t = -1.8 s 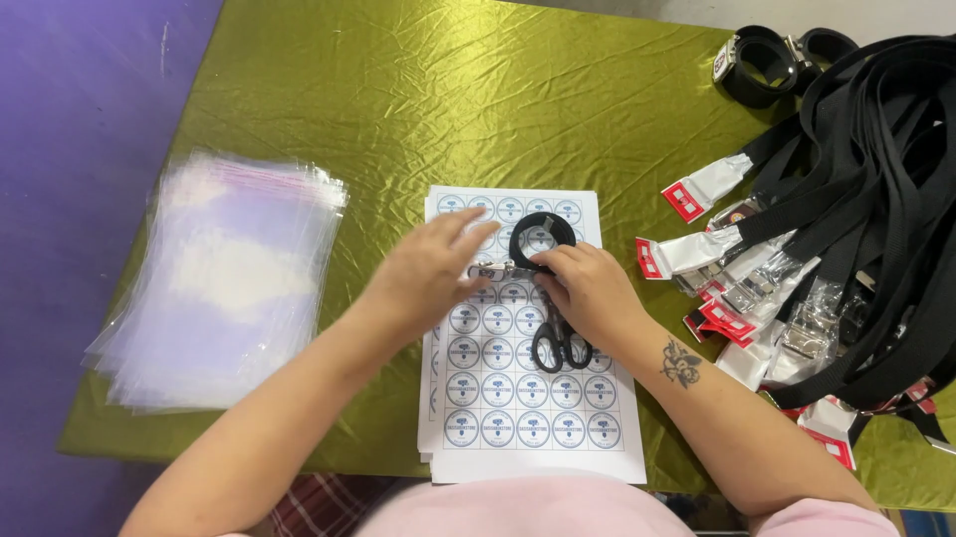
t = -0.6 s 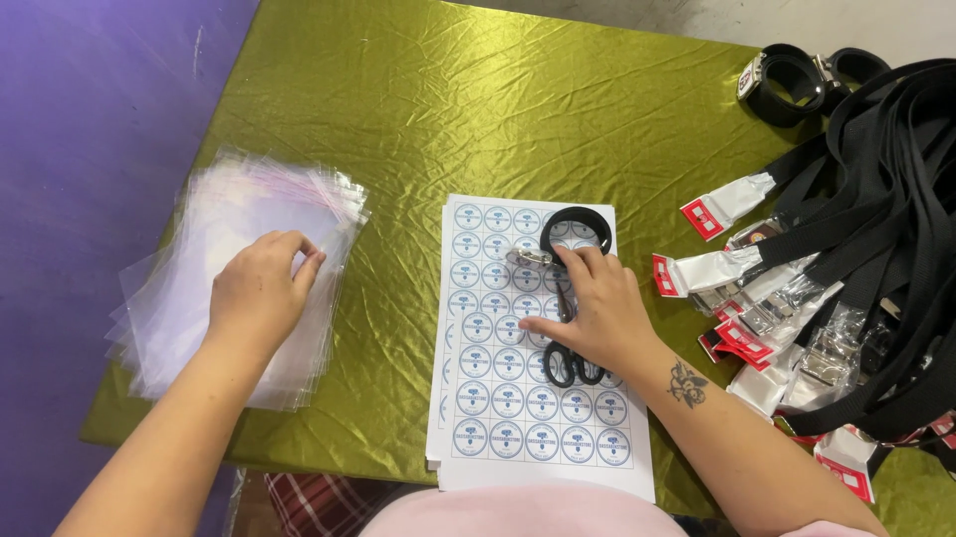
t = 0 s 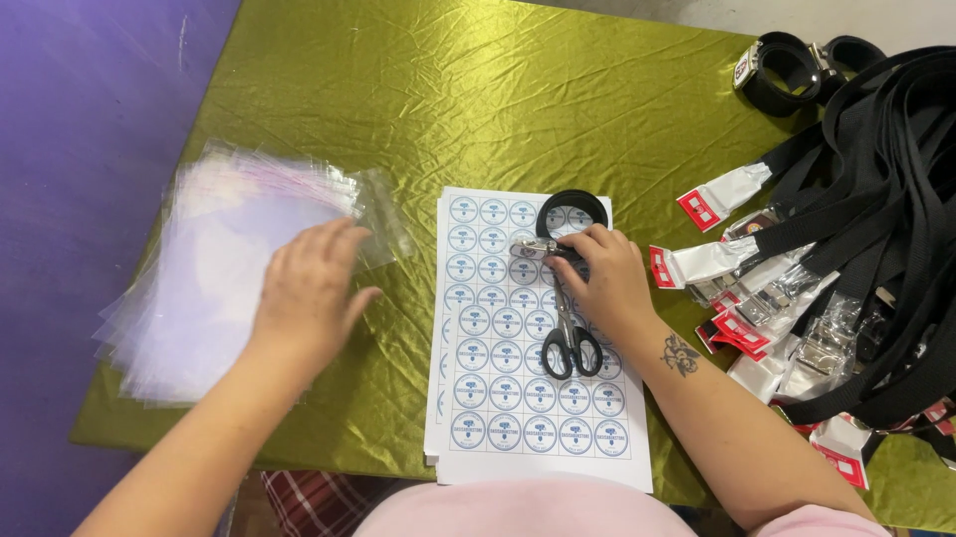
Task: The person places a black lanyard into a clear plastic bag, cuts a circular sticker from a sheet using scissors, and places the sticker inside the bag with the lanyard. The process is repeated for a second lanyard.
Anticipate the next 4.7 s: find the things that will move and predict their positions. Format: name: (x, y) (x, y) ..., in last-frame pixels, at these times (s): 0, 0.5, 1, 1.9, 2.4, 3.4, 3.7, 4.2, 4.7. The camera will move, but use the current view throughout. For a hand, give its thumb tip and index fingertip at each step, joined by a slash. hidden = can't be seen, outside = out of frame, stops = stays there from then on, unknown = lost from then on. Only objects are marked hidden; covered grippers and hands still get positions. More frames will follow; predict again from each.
coiled black lanyard with metal buckle: (571, 224) (594, 208) (595, 222) (593, 222) (580, 225) (573, 235) (573, 232) (568, 243) (537, 281)
clear plastic bag: (284, 251) (324, 207) (334, 202) (334, 200) (345, 186) (453, 187) (451, 186) (459, 192) (473, 202)
black-handled scissors: (568, 334) (559, 301) (556, 267) (583, 305) stops
partial sheet of round blue stickers: (542, 397) (534, 361) (542, 329) (533, 356) stops
left hand: (372, 292)/(366, 243) (509, 355)/(510, 296) (458, 245)/(442, 199) (468, 219)/(430, 172) (436, 216)/(439, 199) (453, 206)/(471, 191) (452, 207)/(473, 196) (482, 221)/(499, 208) (501, 244)/(529, 228)
right hand: (551, 259)/(559, 245) (575, 234)/(589, 222) (573, 244)/(588, 233) (571, 246)/(582, 236) (559, 260)/(567, 240) (551, 265)/(568, 248) (551, 259)/(568, 244) (545, 265)/(563, 251) (519, 309)/(529, 290)

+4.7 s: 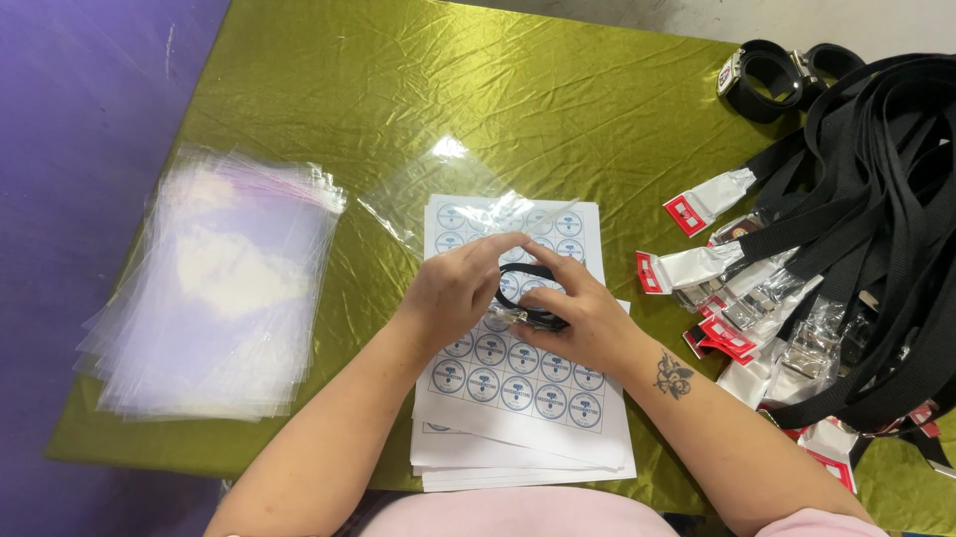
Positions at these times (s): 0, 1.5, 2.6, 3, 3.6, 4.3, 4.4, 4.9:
coiled black lanyard with metal buckle: (530, 294) (563, 266) (548, 272) (532, 251) (539, 242) (540, 243) (551, 235) (525, 254)
clear plastic bag: (466, 218) (476, 212) (476, 225) (473, 220) (485, 221) (507, 199) (517, 196) (522, 213)
left hand: (494, 257)/(521, 241) (522, 272)/(552, 242) (514, 258)/(525, 240) (476, 237)/(501, 221) (469, 232)/(526, 225) (554, 306)/(562, 277) (550, 299)/(577, 247) (481, 230)/(516, 217)
right hand: (513, 322)/(523, 303) (537, 280)/(581, 219) (516, 307)/(560, 238) (543, 295)/(556, 261) (540, 286)/(534, 275) (553, 297)/(544, 278) (564, 288)/(556, 272) (524, 307)/(519, 279)

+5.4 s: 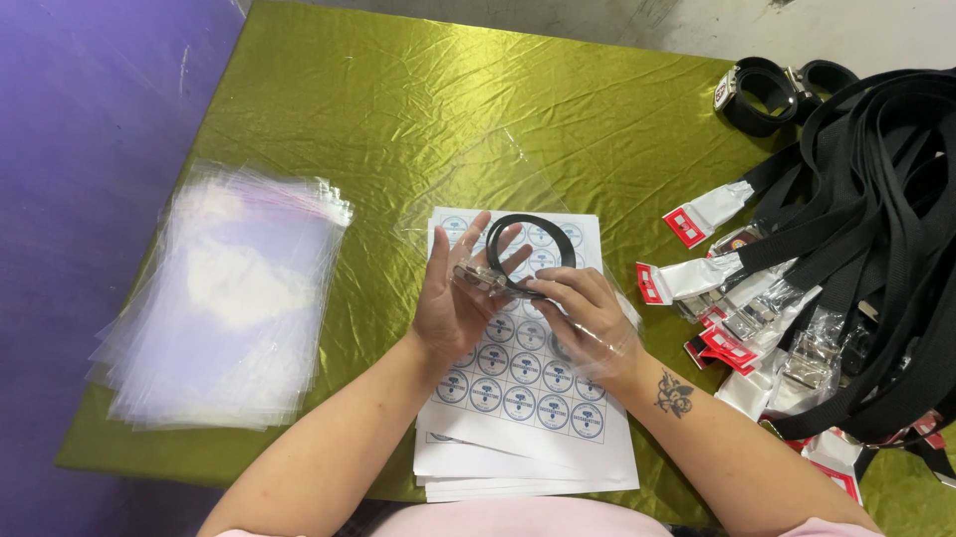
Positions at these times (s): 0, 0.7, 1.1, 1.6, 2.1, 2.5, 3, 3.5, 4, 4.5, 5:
coiled black lanyard with metal buckle: (529, 257) (535, 252) (533, 247) (529, 248) (534, 256) (537, 253) (534, 249) (534, 251) (535, 238) (535, 243) (549, 241)
clear plastic bag: (517, 251) (562, 286) (557, 281) (557, 282) (560, 290) (563, 288) (566, 283) (568, 285) (572, 269) (574, 277) (587, 280)
left hand: (435, 228)/(489, 216) (447, 236)/(512, 229) (444, 234)/(505, 220) (468, 243)/(512, 226) (485, 258)/(518, 239) (491, 263)/(518, 236) (491, 260)/(508, 221) (498, 264)/(518, 225) (430, 220)/(483, 220) (488, 246)/(501, 225) (531, 280)/(531, 245)
right hand: (534, 299)/(528, 282) (528, 307)/(538, 270) (542, 297)/(532, 271) (534, 307)/(532, 273) (533, 313)/(528, 282) (535, 306)/(536, 296) (540, 301)/(531, 290) (538, 307)/(525, 296) (553, 287)/(546, 276) (537, 305)/(538, 280) (544, 296)/(544, 282)

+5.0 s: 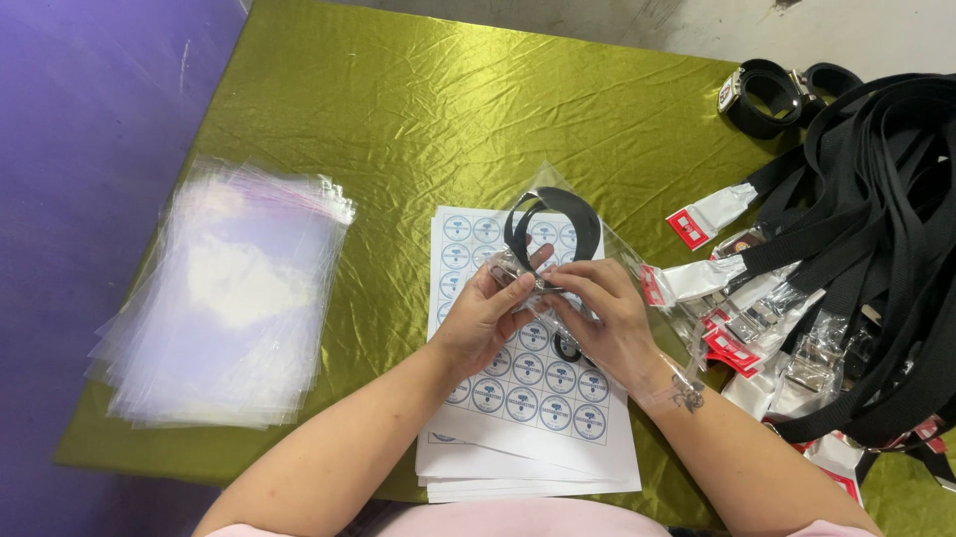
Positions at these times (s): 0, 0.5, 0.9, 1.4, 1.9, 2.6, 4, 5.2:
coiled black lanyard with metal buckle: (551, 239) (546, 241) (526, 255) (457, 200) (475, 211) (479, 204) (479, 204) hidden
clear plastic bag: (590, 277) (583, 273) (577, 293) (516, 205) (518, 217) (527, 212) stops
black-handled scissors: (577, 330) (577, 330) (577, 330) (577, 330) (577, 330) (577, 330) (643, 274) (615, 309)
partial sheet of round blue stickers: (530, 377) (530, 377) (530, 377) (530, 377) (530, 377) (530, 377) (531, 337) (461, 155)
left hand: (534, 277)/(533, 242) (452, 211)/(478, 220) (498, 249)/(497, 239) (427, 203)/(427, 197) (439, 207)/(388, 166) (407, 233)/(409, 214) (504, 267)/(508, 222) (437, 214)/(450, 240)
right hand: (546, 294)/(547, 279) (550, 293)/(548, 280) (539, 310)/(527, 281) (632, 261)/(599, 229) (614, 234)/(602, 231) (621, 233)/(642, 203) (639, 306)/(649, 273) (593, 330)/(588, 312)

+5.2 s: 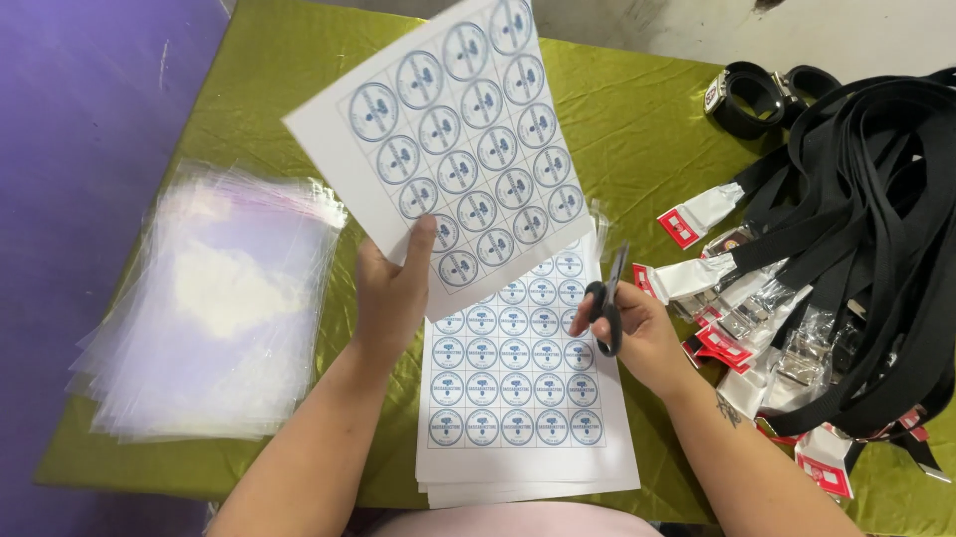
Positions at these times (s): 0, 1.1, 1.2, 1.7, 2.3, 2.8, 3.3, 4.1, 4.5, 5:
black-handled scissors: (609, 303) (590, 335) (589, 335) (588, 329) (585, 322) (584, 319) (589, 329) (588, 319) (592, 322) (596, 326)
partial sheet of round blue stickers: (456, 154) (471, 173) (474, 172) (467, 168) (463, 165) (463, 168) (478, 176) (479, 178) (486, 184) (496, 191)
left hand: (430, 213)/(444, 239) (443, 233)/(437, 260) (450, 224)/(446, 247) (438, 233)/(431, 253) (440, 206)/(424, 228) (447, 209)/(423, 219) (456, 219)/(433, 223) (466, 230)/(447, 227) (470, 236)/(452, 230) (477, 242)/(461, 233)
right hand: (585, 325)/(580, 308) (581, 369)/(564, 348) (581, 369)/(565, 348) (573, 362)/(569, 352) (565, 351)/(572, 355) (566, 346)/(572, 350) (566, 356)/(572, 350) (570, 344)/(574, 348) stops

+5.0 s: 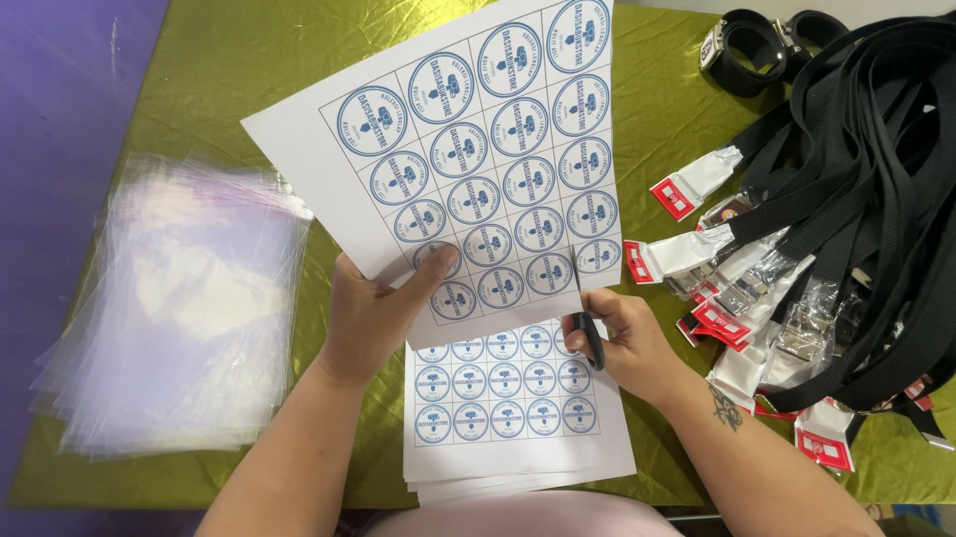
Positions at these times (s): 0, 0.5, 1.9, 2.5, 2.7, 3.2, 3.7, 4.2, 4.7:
black-handled scissors: (584, 312) (582, 305) (595, 303) (596, 300) (601, 293) (600, 288) (614, 280) stops
partial sheet of round blue stickers: (465, 175) (462, 176) (494, 203) (494, 202) (513, 222) (512, 220) (532, 245) (530, 243) (540, 256)
left hand: (446, 234)/(431, 223) (452, 243)/(439, 226) (477, 266)/(467, 241) (478, 270)/(470, 249) (492, 280)/(493, 261) (491, 280)/(493, 264) (506, 293)/(508, 277) (511, 296)/(513, 276) (509, 305)/(513, 283)
right hand: (561, 335)/(568, 335) (561, 331)/(568, 338) (558, 320)/(559, 308) (566, 315)/(565, 305) (566, 317)/(558, 294) (573, 312)/(560, 290) (578, 308)/(563, 285) stops

